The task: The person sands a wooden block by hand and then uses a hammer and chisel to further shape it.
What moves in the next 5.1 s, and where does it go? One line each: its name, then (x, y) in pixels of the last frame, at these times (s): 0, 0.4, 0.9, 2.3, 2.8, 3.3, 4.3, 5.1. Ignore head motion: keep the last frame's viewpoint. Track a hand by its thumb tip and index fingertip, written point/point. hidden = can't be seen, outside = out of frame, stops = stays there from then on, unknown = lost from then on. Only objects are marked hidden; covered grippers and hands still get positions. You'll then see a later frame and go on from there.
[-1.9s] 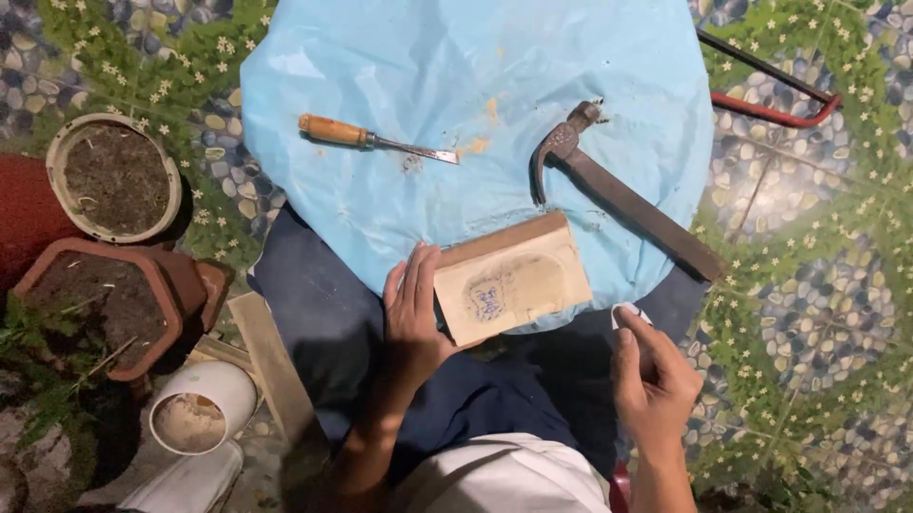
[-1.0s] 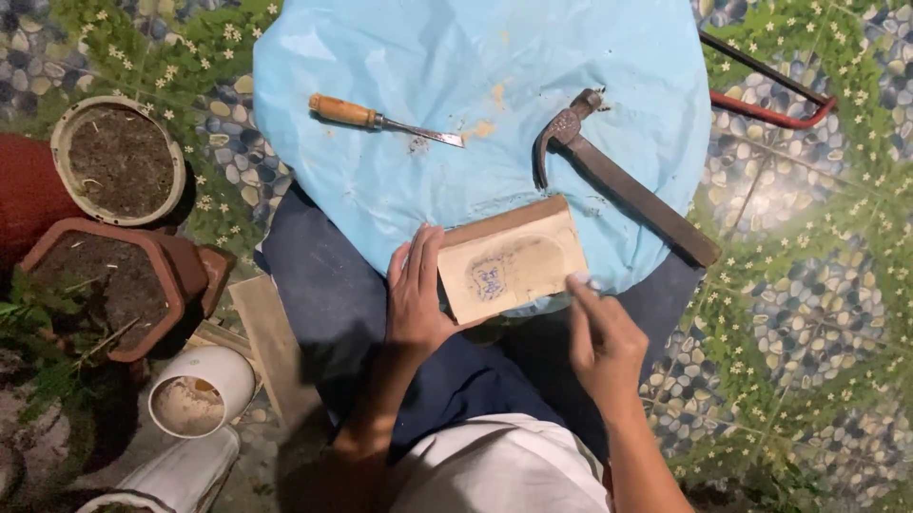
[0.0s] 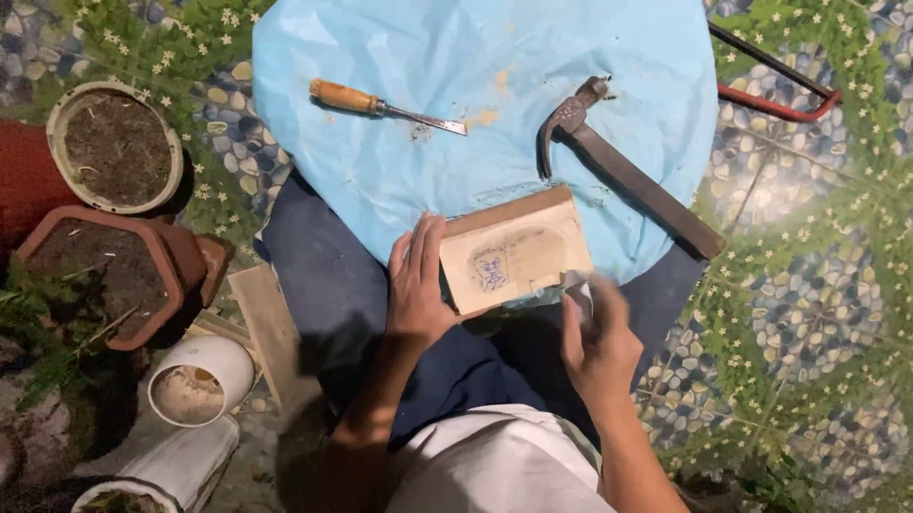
folded white sandpaper: (579, 292) (547, 298) (540, 302) (532, 309) (523, 313) (502, 314) (471, 317) (445, 298)
left hand: (494, 300)/(445, 218) (498, 298)/(444, 216) (495, 300)/(444, 214) (498, 295)/(445, 214) (494, 297)/(442, 214) (485, 298)/(447, 213) (454, 276)/(444, 214) (447, 281)/(438, 214)
right hand: (567, 299)/(595, 274) (558, 300)/(547, 283) (550, 312)/(537, 279) (545, 316)/(532, 281) (533, 320)/(522, 285) (513, 330)/(502, 293) (489, 325)/(461, 288) (484, 324)/(447, 265)

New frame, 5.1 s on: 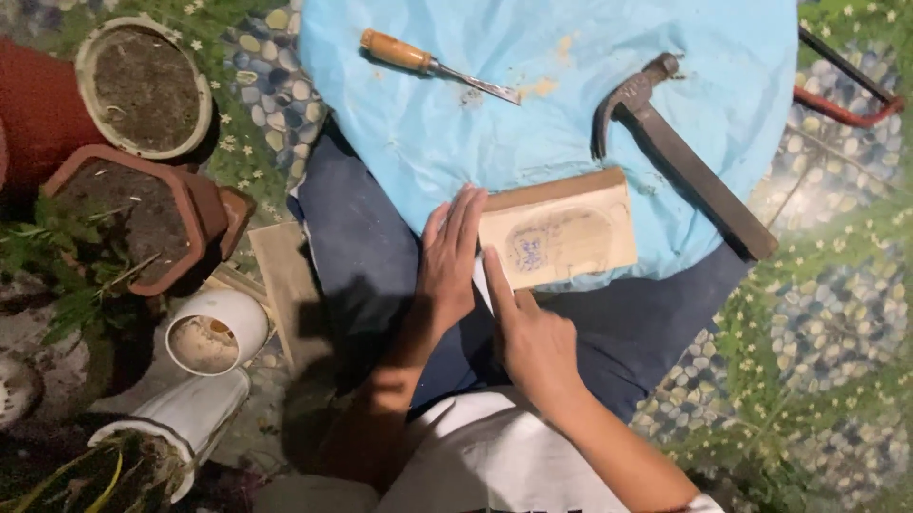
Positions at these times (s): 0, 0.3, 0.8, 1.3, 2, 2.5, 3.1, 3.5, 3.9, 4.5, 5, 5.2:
folded white sandpaper: (482, 282) (487, 291) (481, 271) (487, 295) (487, 295) (504, 395) (533, 356) (529, 274) (553, 287) (636, 273) (623, 270) (629, 279)
left hand: (481, 263)/(483, 192) (489, 254)/(483, 195) (481, 247)/(480, 191) (476, 249)/(482, 191) (488, 252)/(480, 196) (525, 279)/(480, 195) stops
right hand: (519, 312)/(489, 248) (503, 328)/(501, 259) (491, 302)/(491, 234) (505, 333)/(496, 259) (505, 333)/(503, 260) (524, 412)/(490, 377) (554, 382)/(521, 335) (548, 323)/(535, 258) (564, 334)/(553, 269) (639, 311)/(647, 252) (638, 294)/(633, 246) (624, 291)/(636, 252)

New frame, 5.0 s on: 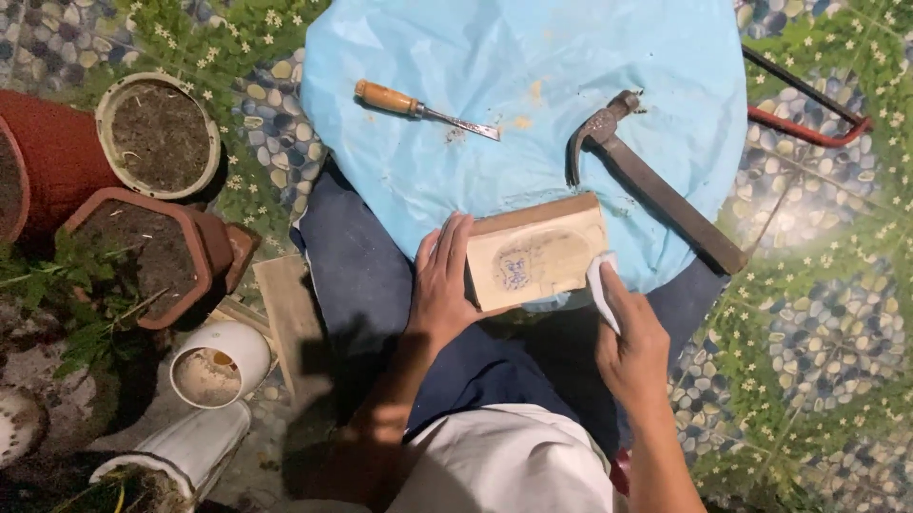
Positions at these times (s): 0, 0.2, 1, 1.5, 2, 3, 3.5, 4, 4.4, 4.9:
folded white sandpaper: (601, 289) (607, 298) (663, 272) (602, 261) (629, 265) (630, 257) (634, 266) (619, 259) (606, 269) (598, 252)
right hand: (617, 311)/(608, 266) (604, 309)/(610, 272) (647, 289)/(658, 256) (594, 266)/(626, 235) (630, 254)/(643, 252) (603, 246)/(619, 231) (604, 255)/(616, 250) (594, 246)/(608, 240) (591, 251)/(594, 242) (599, 251)/(594, 242)

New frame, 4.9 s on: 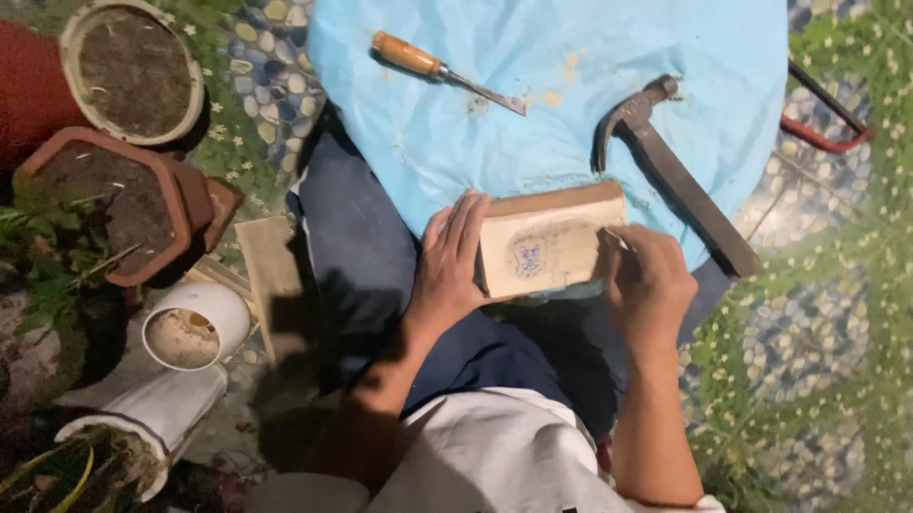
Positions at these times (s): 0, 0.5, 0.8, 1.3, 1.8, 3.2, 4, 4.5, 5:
folded white sandpaper: (618, 239) (597, 218) (589, 204) (594, 203) (541, 198) (650, 177) stops
left hand: (527, 286)/(488, 198) (524, 284)/(491, 197) (526, 284)/(490, 197) (526, 285)/(492, 196) (525, 280)/(487, 192) (503, 285)/(483, 205) (439, 224)/(356, 171) (427, 222)/(356, 170) (421, 237)/(350, 187)
right hand: (620, 239)/(617, 230) (599, 220)/(598, 214) (591, 219)/(583, 208) (602, 214)/(586, 211) (552, 213)/(533, 209) (734, 212)/(779, 182) (728, 305)/(738, 283) (742, 327)/(772, 305) (786, 191)/(853, 160)

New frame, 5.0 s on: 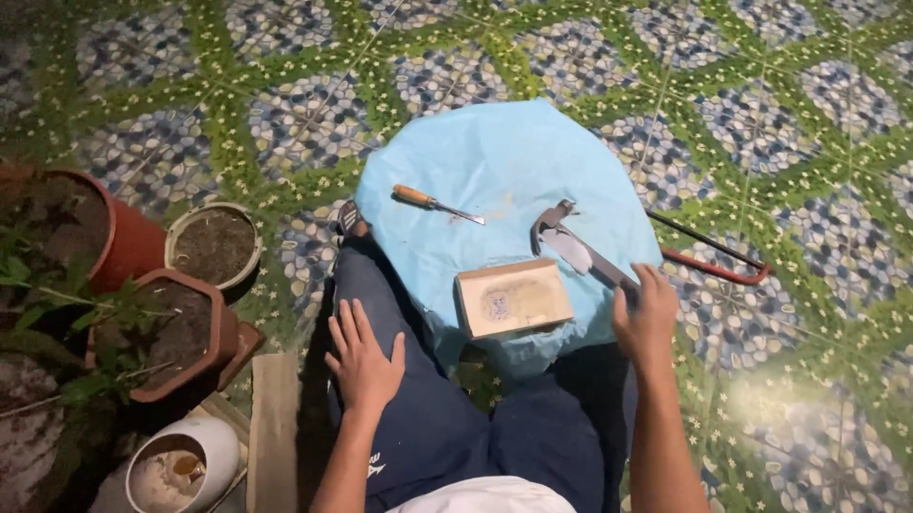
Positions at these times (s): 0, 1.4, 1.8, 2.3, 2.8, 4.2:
claw hammer: (591, 256) (589, 315) (598, 332) (624, 362) (644, 405) (656, 400)
wooden-handled chisel: (437, 205) (420, 265) (414, 309) (505, 399) (551, 458) (573, 378)
left hand: (401, 336)/(356, 304) (408, 261)/(402, 268) (417, 325)/(412, 328) (507, 416)/(490, 428) (551, 487)/(537, 480) (622, 372)/(626, 356)
right hand: (618, 289)/(634, 264) (618, 343)/(609, 335) (614, 346)/(602, 344) (599, 409)/(604, 387) (601, 448)/(610, 443) (646, 434)/(636, 431)

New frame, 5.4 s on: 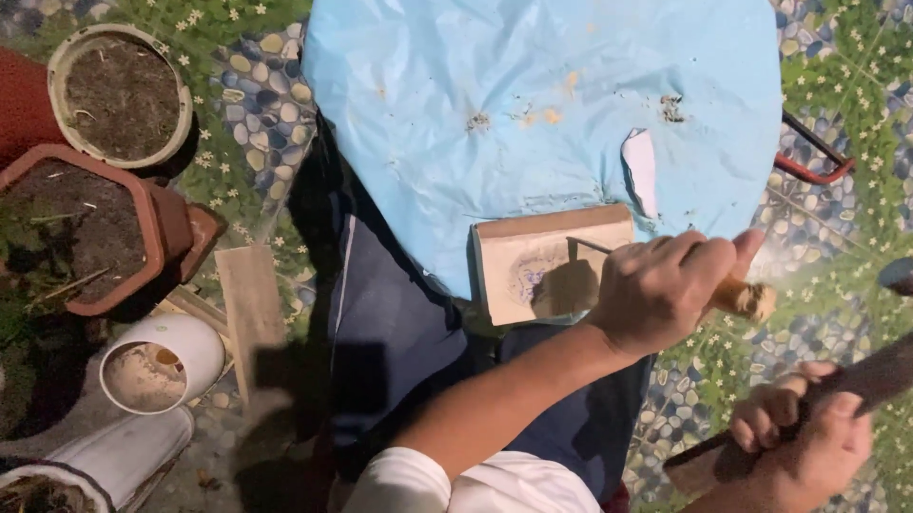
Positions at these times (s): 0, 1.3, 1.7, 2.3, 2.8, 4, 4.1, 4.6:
claw hammer: (856, 392) (874, 341) (880, 374) (856, 380) (865, 396) (838, 375) (836, 377) (839, 409)
wooden-handled chisel: (656, 269) (669, 240) (664, 241) (678, 261) (667, 248) (668, 264) (659, 259) (658, 248)
left hand: (747, 236)/(702, 277) (741, 198)/(713, 219) (735, 195)/(702, 225) (766, 237)/(749, 228) (723, 214)/(738, 193) (740, 233)/(747, 215) (721, 227)/(731, 206) (711, 213)/(737, 194)
right hand: (854, 394)/(825, 370) (857, 371)/(822, 346) (871, 379)/(841, 346) (873, 377)/(832, 350) (890, 397)/(854, 358) (850, 379)/(817, 351) (851, 379)/(816, 358) (870, 389)/(839, 375)

